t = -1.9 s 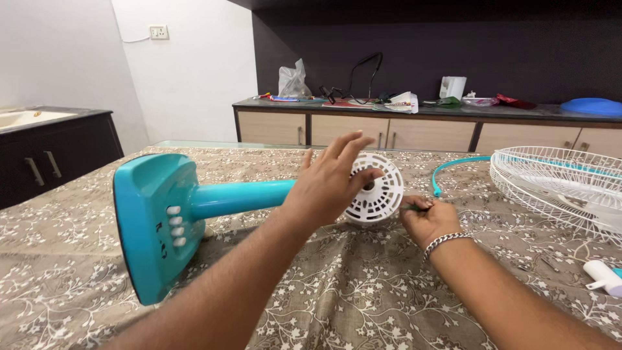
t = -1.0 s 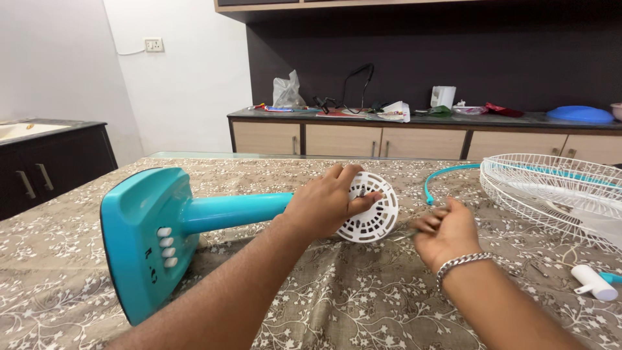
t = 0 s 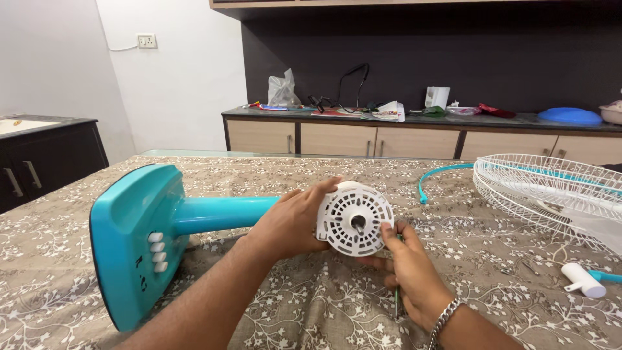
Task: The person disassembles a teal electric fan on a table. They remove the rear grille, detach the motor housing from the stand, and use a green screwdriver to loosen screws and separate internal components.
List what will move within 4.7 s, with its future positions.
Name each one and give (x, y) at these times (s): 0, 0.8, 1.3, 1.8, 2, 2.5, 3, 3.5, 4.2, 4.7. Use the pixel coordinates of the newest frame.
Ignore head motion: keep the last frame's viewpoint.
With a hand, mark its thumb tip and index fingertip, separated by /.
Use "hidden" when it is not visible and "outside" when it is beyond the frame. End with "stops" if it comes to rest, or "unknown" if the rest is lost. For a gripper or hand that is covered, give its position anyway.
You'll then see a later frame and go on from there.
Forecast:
round white vented motor cover: (356, 222) (380, 255) (425, 212) (431, 225) (433, 198) (454, 216) (532, 137) (593, 184) hidden hidden
white cylindrical motor housing: (350, 186) (352, 201) (361, 214) stops
green screwdriver: (398, 290) (434, 264) (451, 252) (451, 268) (460, 221) (485, 223) (565, 168) outside (529, 202) (413, 232)
left hand: (333, 248)/(338, 176) (340, 264)/(339, 205) (342, 250)/(343, 221) (311, 219)/(312, 220) (315, 222)/(307, 224) (304, 216)/(299, 222) (319, 224)/(310, 233) (318, 226)/(308, 235) (297, 217)/(301, 248) (285, 207)/(283, 223)
right hand: (384, 221)/(378, 229) (402, 220)/(381, 223) (461, 208)/(453, 218) (462, 204)/(452, 211) (433, 218)/(438, 216) (467, 228)/(467, 221) (546, 175)/(547, 168) (604, 172)/(603, 169) (399, 210)/(401, 224) (383, 230)/(396, 223)

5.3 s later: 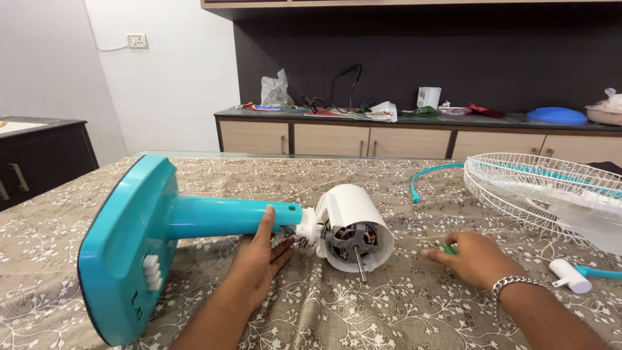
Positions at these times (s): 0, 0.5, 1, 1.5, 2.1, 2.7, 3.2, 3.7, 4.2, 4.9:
teal fan stand with motor: (178, 220) (178, 218) (170, 212) (202, 173) (204, 159) (192, 150) (203, 138) (185, 148) (176, 163) (147, 193)
white cylindrical motor housing: (354, 212) (354, 212) (355, 219) (348, 247) (330, 233) (321, 255) (323, 264) (338, 252) (349, 248) (580, 133)
green screwdriver: (449, 250) (450, 257) (452, 269) stops
left hand: (269, 210)/(273, 221) (278, 209)/(284, 219) (267, 199)/(278, 213) (249, 174)/(282, 192) (235, 149)/(274, 168) (228, 148)/(276, 171) (240, 150)/(280, 173) (227, 151)/(269, 169) (214, 157)/(256, 168) (221, 180)/(249, 195)
right hand: (423, 256)/(448, 251) (391, 237)/(400, 231) (369, 260)/(383, 232) (356, 310)/(384, 216) (369, 254)/(378, 208) (361, 295)/(365, 190) (373, 309)/(338, 212) (365, 302)/(359, 217) (370, 295)/(366, 207) (559, 175)/(601, 134)

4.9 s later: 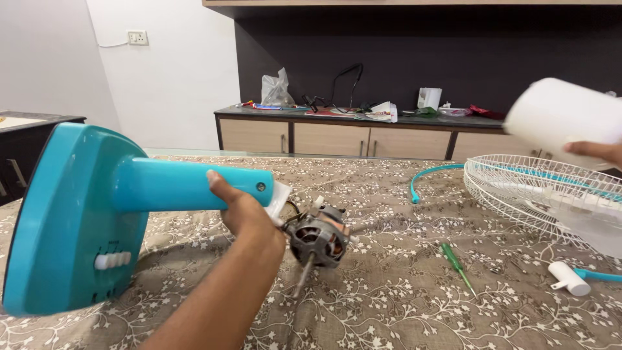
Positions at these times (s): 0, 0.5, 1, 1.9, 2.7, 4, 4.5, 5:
teal fan stand with motor: (131, 189) (154, 197) (158, 200) (168, 203) (168, 204) (158, 196) (163, 200) (160, 203)
white cylindrical motor housing: (566, 119) (583, 167) (571, 172) stops
green screwdriver: (456, 264) (456, 264) (456, 264) (443, 263) (440, 282) hidden hidden (376, 227)
left hand: (208, 173)/(238, 189) (245, 183)/(254, 193) (243, 185)/(247, 194) (283, 217)/(287, 236) (266, 204)/(284, 217) (262, 194)/(256, 198) (251, 198)/(265, 206) (259, 190)/(251, 204)
right hand: (547, 162)/(587, 121) (569, 162)/(601, 143) unknown

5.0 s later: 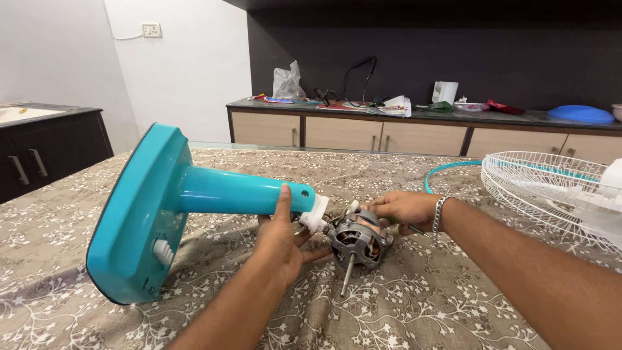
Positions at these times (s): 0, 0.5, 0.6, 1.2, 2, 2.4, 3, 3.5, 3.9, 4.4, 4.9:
teal fan stand with motor: (190, 192) (197, 173) (198, 172) (204, 192) (223, 197) (211, 194) stops
green screwdriver: (412, 228) (414, 236) (414, 235) (430, 235) (401, 162) (360, 181) (369, 182) (359, 180) (359, 179) (340, 200) (337, 188)
left hand: (285, 186)/(275, 199) (296, 181)/(292, 190) (298, 180)/(292, 189) (310, 193)/(313, 209) (305, 191)/(307, 216) (308, 204)/(309, 203) (309, 203)/(312, 206) (309, 204)/(311, 205) stops
right hand: (370, 210)/(364, 220) (382, 220)/(374, 231) (383, 220)/(376, 230) (398, 223)/(388, 219) (389, 159)/(376, 145) (369, 162)/(358, 168) (358, 178)/(360, 174) (344, 182)/(347, 163) (351, 172)/(349, 164) (357, 161)/(355, 199) (336, 153)/(325, 161)

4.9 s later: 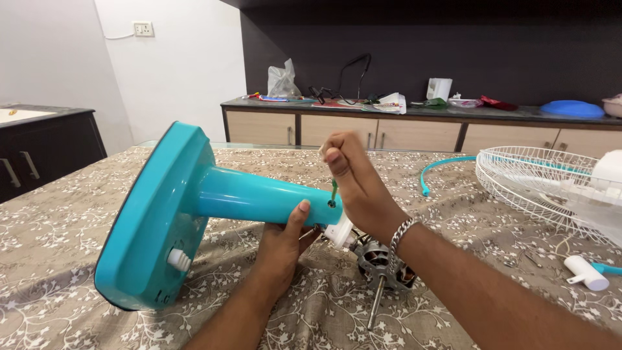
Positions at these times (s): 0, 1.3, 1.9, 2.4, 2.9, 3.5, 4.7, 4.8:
green screwdriver: (334, 185) (354, 181) (353, 186) (356, 183) (347, 188) (348, 190) (350, 191) (352, 197)
left hand: (304, 204)/(303, 202) (306, 203)/(305, 201) (310, 205)/(312, 202) (314, 235)/(320, 220) (313, 227)/(319, 222) (309, 226)/(321, 227) stops
right hand: (332, 150)/(321, 159) (357, 176)/(357, 148) (349, 184)/(348, 160) (361, 175)/(361, 154) (349, 181)/(347, 164) (353, 181)/(348, 160) (349, 185)/(338, 163) (352, 187)/(339, 159)

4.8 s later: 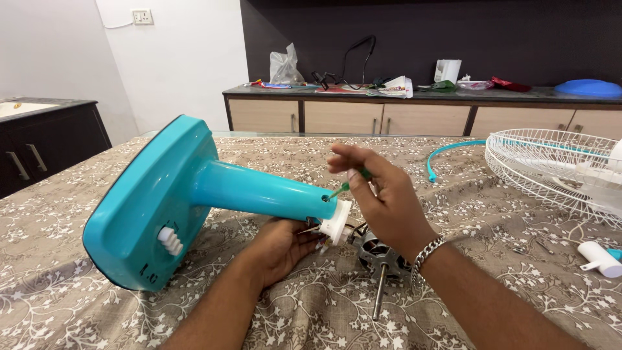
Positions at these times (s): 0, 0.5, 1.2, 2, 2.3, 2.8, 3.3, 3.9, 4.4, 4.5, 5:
green screwdriver: (349, 184) (343, 174) (345, 172) (346, 181) (346, 177) (342, 179) (341, 167) (343, 175) (346, 171) (345, 175) (343, 177)
left hand: (307, 216)/(320, 217) (309, 218)/(319, 214) (302, 194)/(310, 196) (305, 190)/(322, 210) (303, 192)/(322, 215) (302, 193)/(325, 212) (304, 194)/(320, 203) (302, 194)/(321, 201) (307, 194)/(318, 199) stops
right hand: (349, 174)/(334, 146) (343, 176)/(341, 150) (345, 177)/(347, 136) (348, 172)/(342, 146) (339, 182)/(340, 150) (339, 180)/(333, 150) (342, 172)/(339, 137) (336, 180)/(336, 150) (346, 174)/(348, 136) (345, 175)/(339, 149) (337, 182)/(337, 151)

